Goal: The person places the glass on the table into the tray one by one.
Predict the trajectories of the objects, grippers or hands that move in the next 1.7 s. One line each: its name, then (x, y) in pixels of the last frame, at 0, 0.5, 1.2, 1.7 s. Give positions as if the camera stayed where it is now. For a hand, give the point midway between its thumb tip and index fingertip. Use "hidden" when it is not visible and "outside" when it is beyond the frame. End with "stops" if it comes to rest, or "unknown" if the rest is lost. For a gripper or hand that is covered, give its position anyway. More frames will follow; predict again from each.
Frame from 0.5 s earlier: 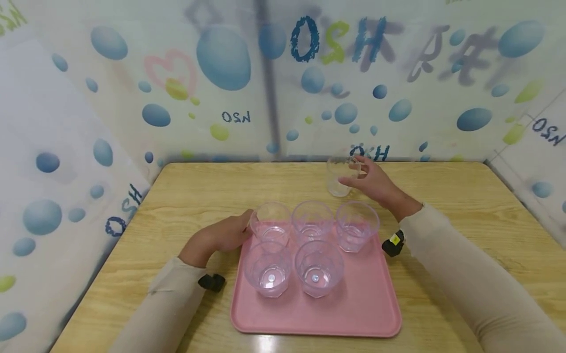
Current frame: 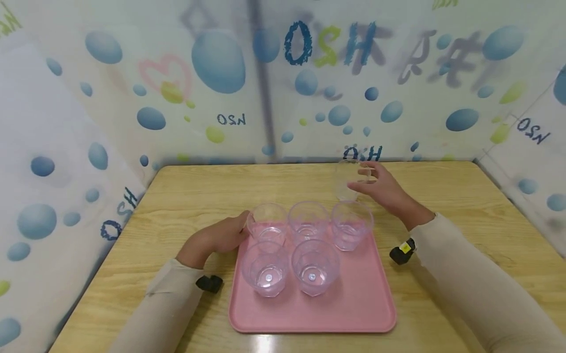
clear plastic glass: (352, 180) (381, 181) (402, 222) (381, 263)
right hand: (351, 173) (384, 172) (406, 217) (380, 255)

